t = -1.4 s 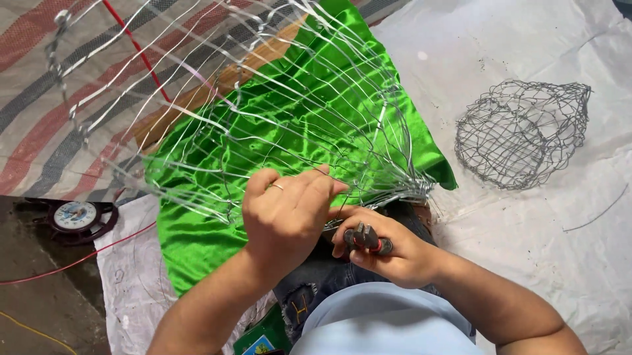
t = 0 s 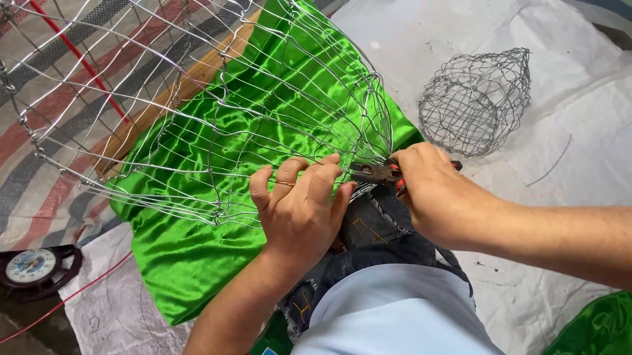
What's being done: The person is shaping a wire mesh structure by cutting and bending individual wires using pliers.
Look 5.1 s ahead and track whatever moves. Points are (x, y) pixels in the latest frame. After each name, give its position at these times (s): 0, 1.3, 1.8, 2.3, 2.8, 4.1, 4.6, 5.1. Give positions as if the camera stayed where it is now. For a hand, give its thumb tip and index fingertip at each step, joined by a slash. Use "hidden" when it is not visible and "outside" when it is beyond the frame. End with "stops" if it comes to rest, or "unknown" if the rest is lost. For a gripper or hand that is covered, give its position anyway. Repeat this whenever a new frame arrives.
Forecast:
red-and-black-handled pliers: (391, 175) (384, 177) (385, 180) (404, 186) (382, 182) (386, 179) stops
large silver wire mesh cage: (197, 104) (198, 109) (198, 109) (199, 109) (198, 108) (200, 114) (207, 116) (183, 94)
left hand: (343, 176)/(335, 165) (341, 177)/(337, 160) (341, 179)/(337, 160) (347, 179)/(337, 154) (345, 182)/(339, 160) (344, 180)/(339, 155) (348, 182)/(338, 154) (281, 152)/(259, 116)
right hand: (411, 193)/(396, 162) (385, 190)/(392, 174) (388, 192)/(398, 177) (420, 209)/(410, 197) (388, 195)/(399, 178) (406, 190)/(405, 180) (397, 197)/(405, 193) (383, 197)/(368, 178)

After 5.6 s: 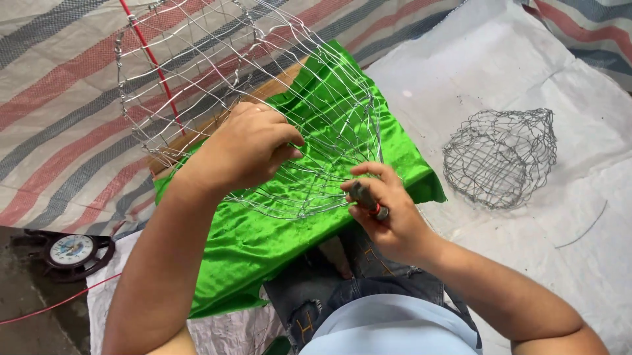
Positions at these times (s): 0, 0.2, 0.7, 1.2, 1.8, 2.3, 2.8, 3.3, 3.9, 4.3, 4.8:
red-and-black-handled pliers: (370, 203) (359, 200) (369, 187) (378, 178) (389, 190) (369, 237) (380, 223) (385, 224) (407, 225) (412, 220) (413, 222)
large silver wire mesh cage: (252, 104) (254, 100) (253, 102) (258, 101) (259, 102) (263, 103) (262, 104) (258, 108) (257, 117) stops
left hand: (298, 152)/(294, 145) (312, 154)/(293, 140) (322, 159)/(289, 141) (341, 188)/(328, 152) (347, 187)/(318, 168) (337, 161)/(327, 166) (333, 166)/(338, 179) (336, 168)/(337, 183) (357, 179)/(348, 188) stops
right hand: (351, 206)/(343, 187) (344, 206)/(339, 194) (348, 197)/(342, 186) (357, 192)/(354, 187) (364, 196)/(361, 184) (360, 244)/(341, 241) (370, 231)/(359, 231) (373, 239)/(370, 241) (401, 241)/(399, 248) (402, 237)/(406, 248) (407, 233)/(402, 238)

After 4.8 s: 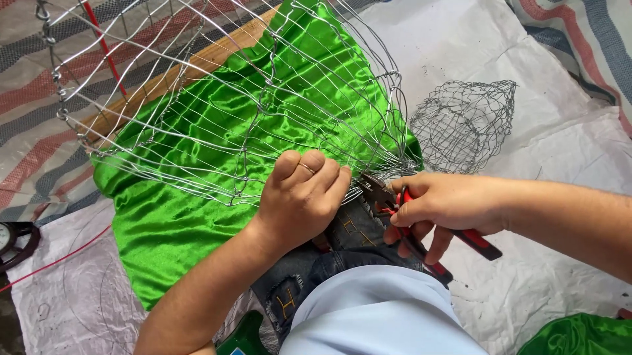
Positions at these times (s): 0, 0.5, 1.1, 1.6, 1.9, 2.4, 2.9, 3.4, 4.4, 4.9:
red-and-black-handled pliers: (401, 207) (393, 222) (389, 222) (384, 217) (385, 216) (388, 210) (376, 209) (374, 200) (375, 283) (374, 202)
large silver wire mesh cage: (227, 87) (244, 77) (252, 77) (254, 76) (252, 75) (251, 77) (242, 82) (236, 84) (230, 83) (231, 91)
left hand: (350, 162)/(335, 177) (351, 164)/(328, 180) (352, 156)/(331, 173) (353, 158)/(332, 173) (352, 157)/(331, 173) (353, 154)/(334, 167) (348, 143)/(334, 159) (345, 139)/(331, 154) (338, 126)/(328, 143) (338, 128)/(320, 148)
right hand: (395, 219)/(388, 224) (393, 236)/(379, 234) (385, 239)/(370, 230) (379, 237)/(372, 234) (379, 231)/(369, 230) (374, 223)/(369, 221) (360, 220)/(349, 203) (361, 214)/(358, 187) (385, 310)/(354, 273) (381, 239)/(361, 199)

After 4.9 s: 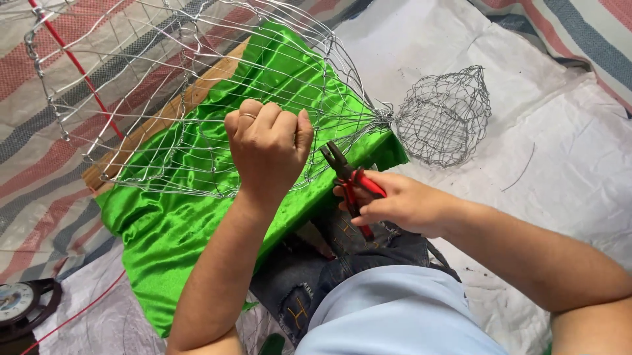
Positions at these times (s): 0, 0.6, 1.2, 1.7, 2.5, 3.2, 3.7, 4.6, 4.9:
red-and-black-handled pliers: (354, 180) (351, 168) (354, 169) (354, 167) (362, 159) (355, 185) (292, 168) (293, 138) (292, 136)
large silver wire mesh cage: (202, 94) (203, 95) (200, 97) (197, 98) (211, 84) (206, 94) (175, 95) (177, 104) (173, 104)
left hand: (301, 112)/(291, 134) (306, 117)/(297, 139) (308, 116)/(299, 137) (309, 113)/(300, 136) (272, 112)/(274, 94) (202, 122)/(201, 111) (194, 129)/(185, 88) (204, 140)/(208, 134) (204, 138)/(210, 134)
right hand: (365, 212)/(342, 181) (364, 194)/(343, 172) (359, 196)/(339, 173) (354, 198)/(344, 185) (362, 186)/(349, 170) (368, 213)/(333, 194) (303, 197)/(280, 180) (312, 160)/(297, 131) (309, 159)/(300, 126)

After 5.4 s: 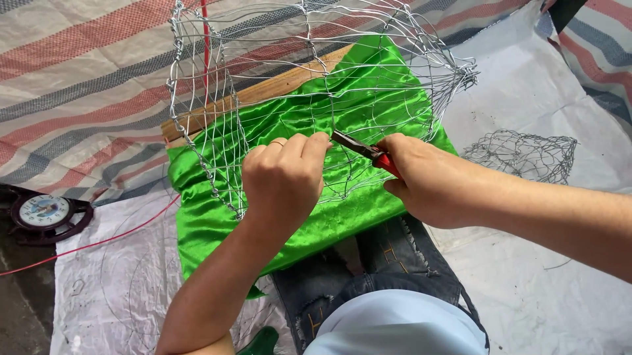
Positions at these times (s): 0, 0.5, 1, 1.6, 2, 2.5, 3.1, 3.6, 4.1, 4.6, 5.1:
red-and-black-handled pliers: (381, 159) (376, 156) (380, 155) (389, 150) (399, 156) (411, 147) (401, 156) (401, 159) (402, 164) (405, 172) (404, 177)
large silver wire mesh cage: (308, 101) (301, 104) (302, 113) (309, 111) (309, 110) (313, 108) (315, 112) (314, 116) (315, 117) (317, 116) (321, 116)
left hand: (319, 134)/(318, 138) (315, 133)/(313, 137) (317, 129)/(309, 133) (315, 136)/(311, 141) (316, 138)/(315, 138) (319, 151)/(316, 158) (318, 158)/(321, 159) (319, 163)/(321, 163) (321, 168)/(324, 164) (324, 172)/(329, 167) (317, 168)/(330, 155)
right hand: (390, 185)/(386, 153) (384, 184)/(384, 155) (385, 181)/(392, 166) (412, 177)/(415, 168) (420, 180)/(417, 168) (461, 163)/(427, 126) (434, 165)/(411, 135) (425, 154)/(421, 136) (440, 175)/(419, 155) (443, 182)/(423, 169) (430, 202)/(416, 176)

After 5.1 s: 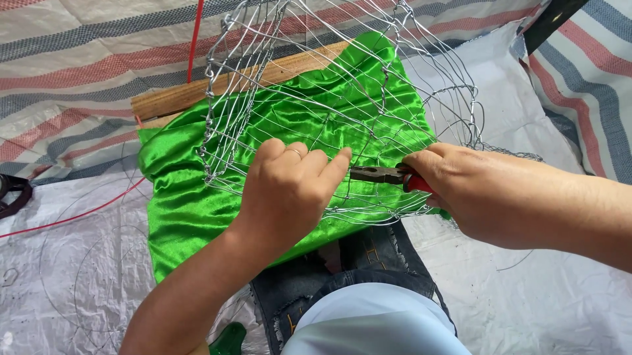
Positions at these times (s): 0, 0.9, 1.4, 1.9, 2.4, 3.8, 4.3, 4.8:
left hand: (330, 162)/(344, 149) (317, 169)/(352, 155) (321, 159)/(354, 147) (323, 163)/(358, 145) (335, 166)/(363, 147) (336, 172)/(362, 155) stops
right hand: (434, 205)/(421, 178) (437, 204)/(395, 169) (416, 190)/(398, 153) (437, 193)/(410, 159) (442, 181)/(427, 147) (451, 170)/(436, 151) (439, 172)/(440, 161) (432, 168)/(442, 158)

